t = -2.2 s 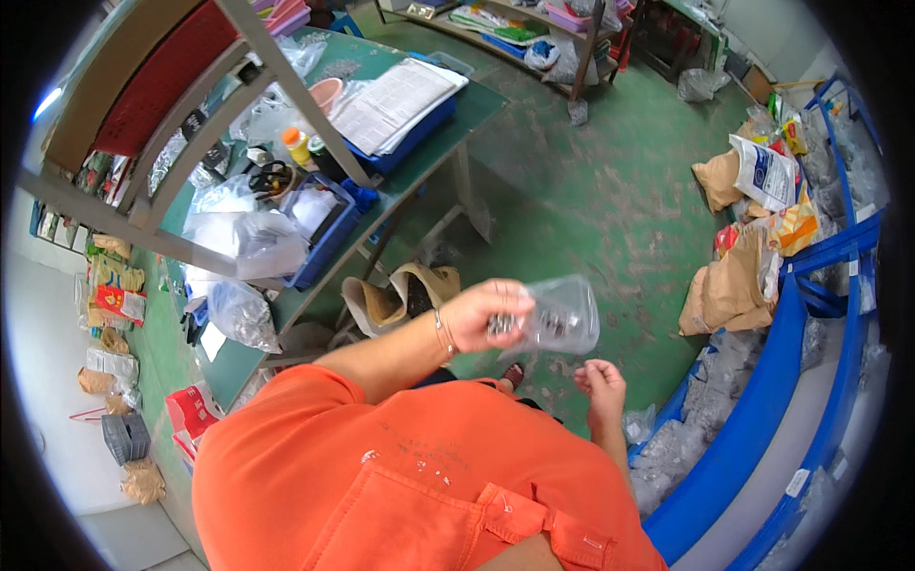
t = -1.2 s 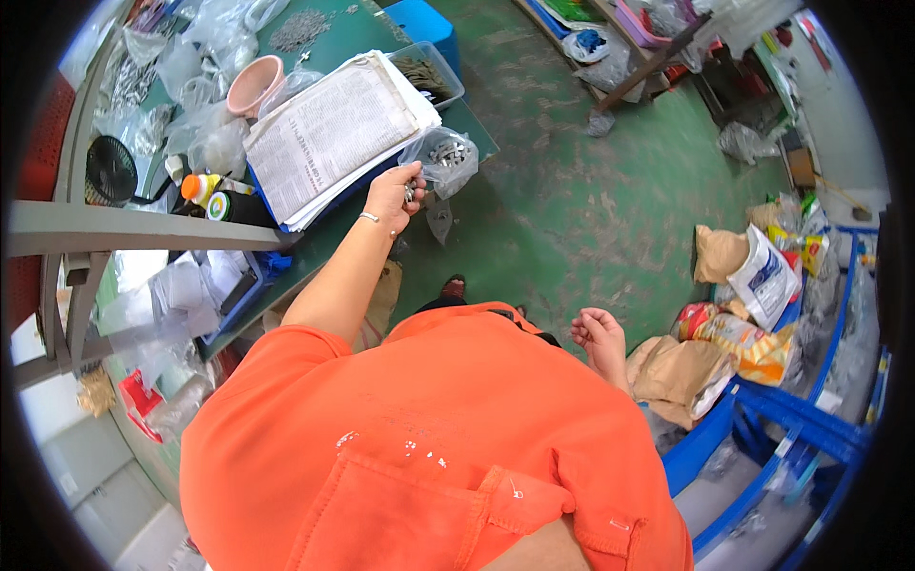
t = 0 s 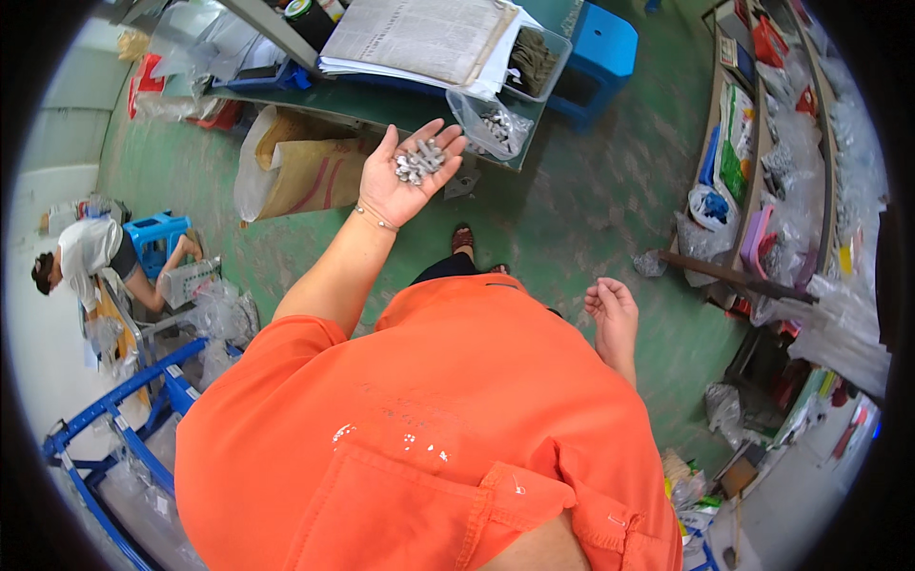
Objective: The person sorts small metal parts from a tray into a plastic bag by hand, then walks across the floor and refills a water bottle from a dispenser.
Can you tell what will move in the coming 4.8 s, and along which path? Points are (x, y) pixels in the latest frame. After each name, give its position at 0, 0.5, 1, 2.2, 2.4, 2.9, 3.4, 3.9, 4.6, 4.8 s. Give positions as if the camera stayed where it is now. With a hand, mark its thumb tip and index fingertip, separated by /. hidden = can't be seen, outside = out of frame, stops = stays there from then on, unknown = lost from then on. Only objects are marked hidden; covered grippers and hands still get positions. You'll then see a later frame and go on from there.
handful of small metal crosses: (419, 161) (394, 170) (367, 180) (612, 79) (590, 60) (540, 42) (552, 10) (548, 1) (558, 27) (559, 15)
right hand: (604, 287)/(601, 282) (560, 240)/(556, 238) (536, 243)/(531, 244) (669, 69)/(665, 68) (622, 29)/(616, 26) outside outside outside outside outside

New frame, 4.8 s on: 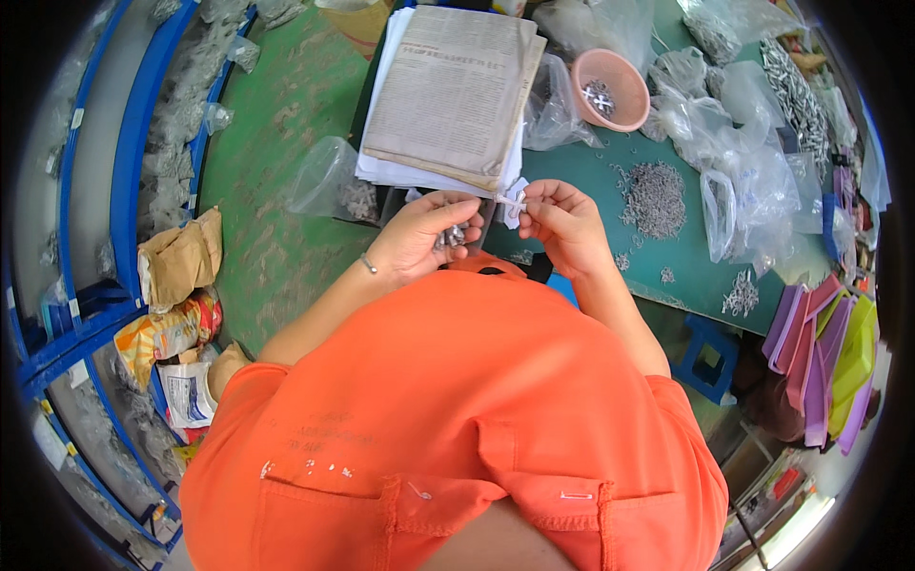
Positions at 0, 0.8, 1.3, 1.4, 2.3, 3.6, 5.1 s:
handful of small metal crosses: (452, 237) (401, 247) (396, 250) (394, 252) (395, 238) (300, 272) (390, 202)
single silver metal cross: (512, 204) (415, 227) (413, 233) (412, 235) (415, 235) (263, 203) hidden
left hand: (467, 204)/(471, 207) (408, 207)/(425, 216) (402, 211)/(421, 219) (402, 215)/(422, 220) (416, 227)/(426, 218) (286, 246)/(300, 243) (356, 171)/(397, 180)
right hand: (531, 203)/(526, 193) (471, 233)/(471, 221) (467, 238)/(470, 226) (468, 239)/(471, 227) (474, 241)/(469, 241) (323, 180)/(313, 178) (380, 219)/(389, 199)

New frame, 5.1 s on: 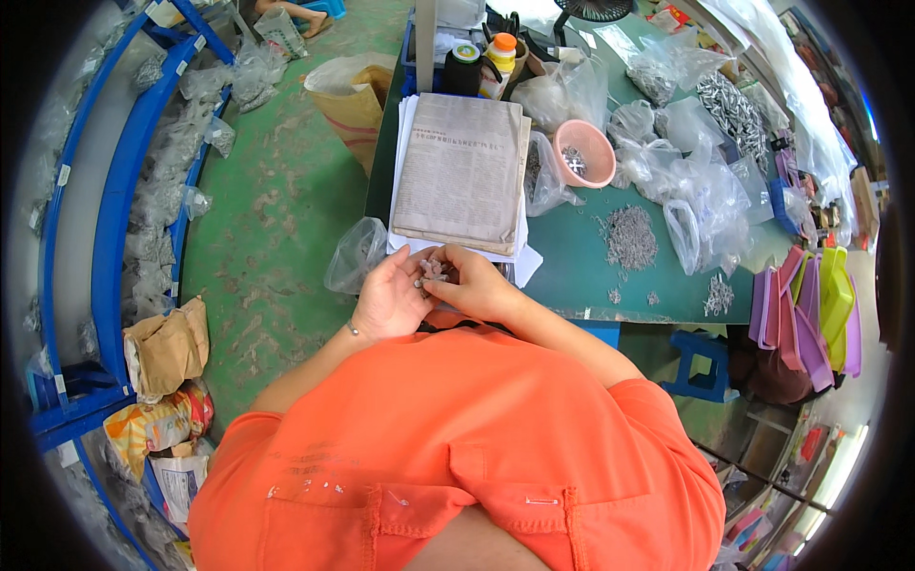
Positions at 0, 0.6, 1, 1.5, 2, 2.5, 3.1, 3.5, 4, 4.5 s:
handful of small metal crosses: (433, 271) (427, 281) (560, 230) (543, 249) (527, 250) stops
left hand: (404, 245)/(438, 251) (403, 245)/(439, 248) (396, 250)/(421, 253) (406, 256)/(426, 261) (405, 264)/(422, 267) (313, 251)/(315, 242) (346, 256)/(348, 251) (455, 278)/(458, 272) (557, 315)/(552, 313) (569, 286)/(576, 271)
right hand: (428, 286)/(429, 270) (422, 294)/(418, 273) (541, 235)/(550, 224) (533, 254)/(545, 248) (535, 255)/(548, 241) (531, 246)/(536, 230) (506, 256)/(509, 250) (534, 291)/(536, 291) (572, 380)/(573, 377) (595, 427)/(593, 428)

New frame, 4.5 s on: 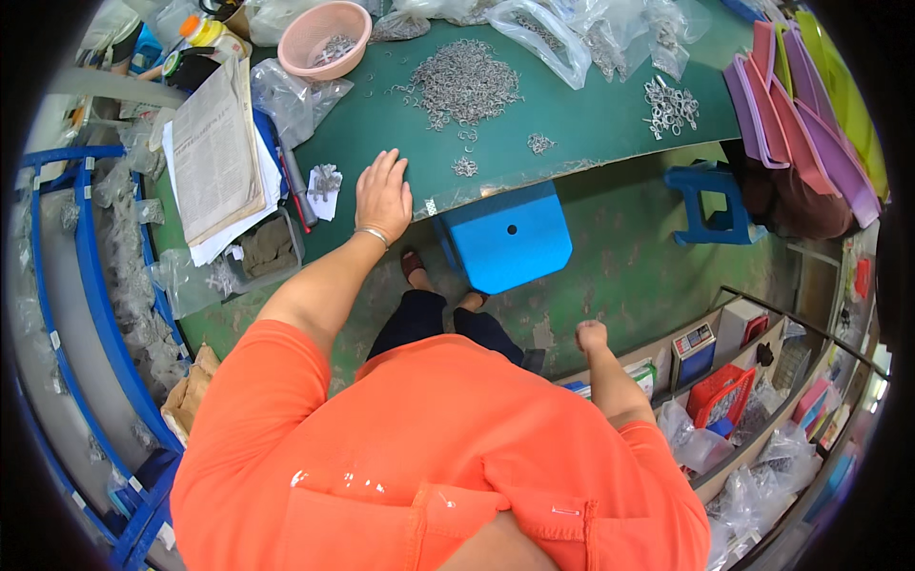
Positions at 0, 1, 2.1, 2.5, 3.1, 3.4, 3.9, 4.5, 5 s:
black sleeved water bottle: (193, 71) (193, 71) (193, 71) (193, 71) (193, 71) (193, 71) (193, 71) (212, 65) (78, 206)
green and silver bottle cap: (172, 63) (172, 63) (172, 63) (172, 63) (172, 63) (172, 63) (172, 63) (114, 116) (62, 188)
light blue plastic stool: (509, 236) (509, 236) (492, 235) (197, 412) (197, 412) (197, 412) hidden hidden hidden
left hand: (403, 180)/(402, 159) (396, 189)/(396, 160) (414, 180)/(411, 156) (455, 258)/(461, 219) (122, 360)/(112, 308) (175, 340)/(148, 325) (160, 387)/(159, 379) (289, 395)/(297, 395) (194, 338)/(192, 334)
right hand: (575, 322)/(573, 323) (621, 234)/(621, 237) (536, 237)/(543, 238) (374, 181)/(342, 222) (178, 253)/(173, 238) (120, 336)/(132, 343) (185, 168)/(186, 165) (220, 55)/(201, 45) (78, 193)/(54, 182)

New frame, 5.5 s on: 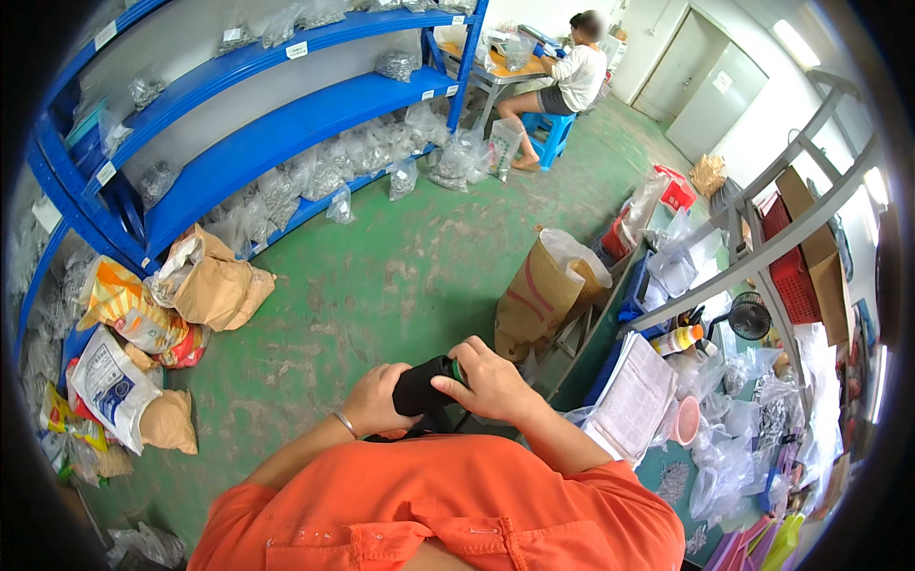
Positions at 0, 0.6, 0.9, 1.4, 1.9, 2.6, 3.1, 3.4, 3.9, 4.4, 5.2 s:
black sleeved water bottle: (423, 387) (447, 254) (487, 202) (547, 147) (586, 118) (613, 111) (653, 110) (652, 102) (652, 88) (627, 84) (623, 79)
green and silver bottle cap: (456, 373) (474, 234) (536, 209) (603, 183) (641, 169) (651, 134) (663, 115) (663, 107) hidden hidden hidden
left hand: (419, 417)/(412, 368) (448, 279)/(437, 247) (484, 221)/(486, 194) (536, 145)/(549, 135) (586, 119)/(588, 109) (612, 109)/(612, 105) (653, 108)/(653, 107) (653, 101)/(650, 100) (653, 88)/(650, 87) (633, 84)/(625, 82) (629, 79)/(621, 77)
right hand: (444, 377)/(458, 356) (466, 223)/(473, 232) (511, 182)/(512, 183) (603, 135)/(601, 133) (650, 172)/(644, 169) (655, 135)/(654, 135) (658, 111)/(659, 112) (660, 106)/(660, 105) (658, 94)/(656, 92) stops

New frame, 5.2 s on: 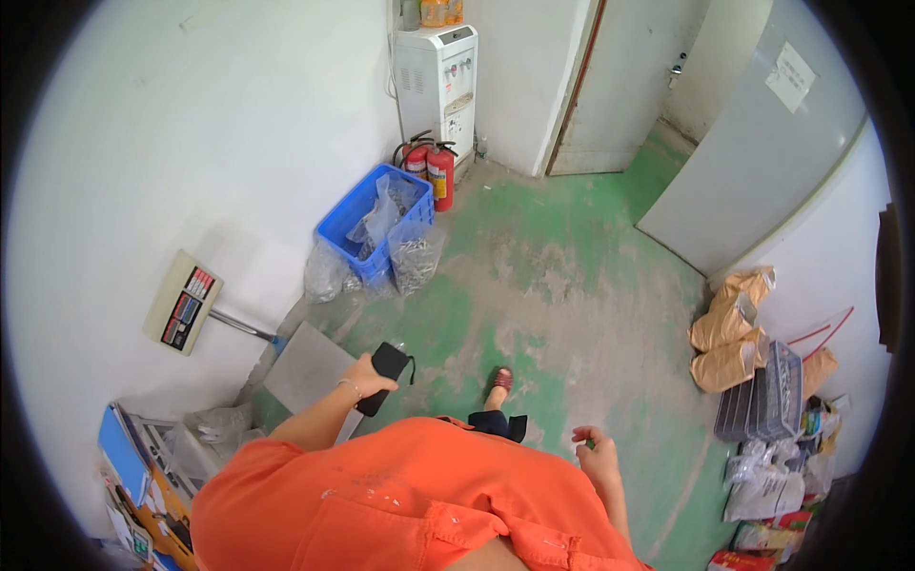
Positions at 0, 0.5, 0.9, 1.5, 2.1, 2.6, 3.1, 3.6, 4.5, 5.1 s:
black sleeved water bottle: (380, 377) (506, 229) (481, 125) (465, 103) stops
green and silver bottle cap: hidden (630, 269) (583, 165) (527, 80) (473, 76) (470, 71) (503, 91) (533, 112) (531, 104) (531, 103)
left hand: (395, 387)/(372, 364) (517, 210)/(517, 224) (493, 129)/(476, 120) (476, 104)/(459, 102) (468, 107)/(451, 106) stops
right hand: (581, 447)/(576, 435) (625, 249)/(617, 254) (580, 155)/(576, 155) (518, 75)/(517, 78) (460, 72)/(463, 77) (463, 77)/(464, 76) (496, 95)/(496, 95) (527, 117)/(527, 118) (522, 102)/(521, 107) (522, 102)/(522, 106)

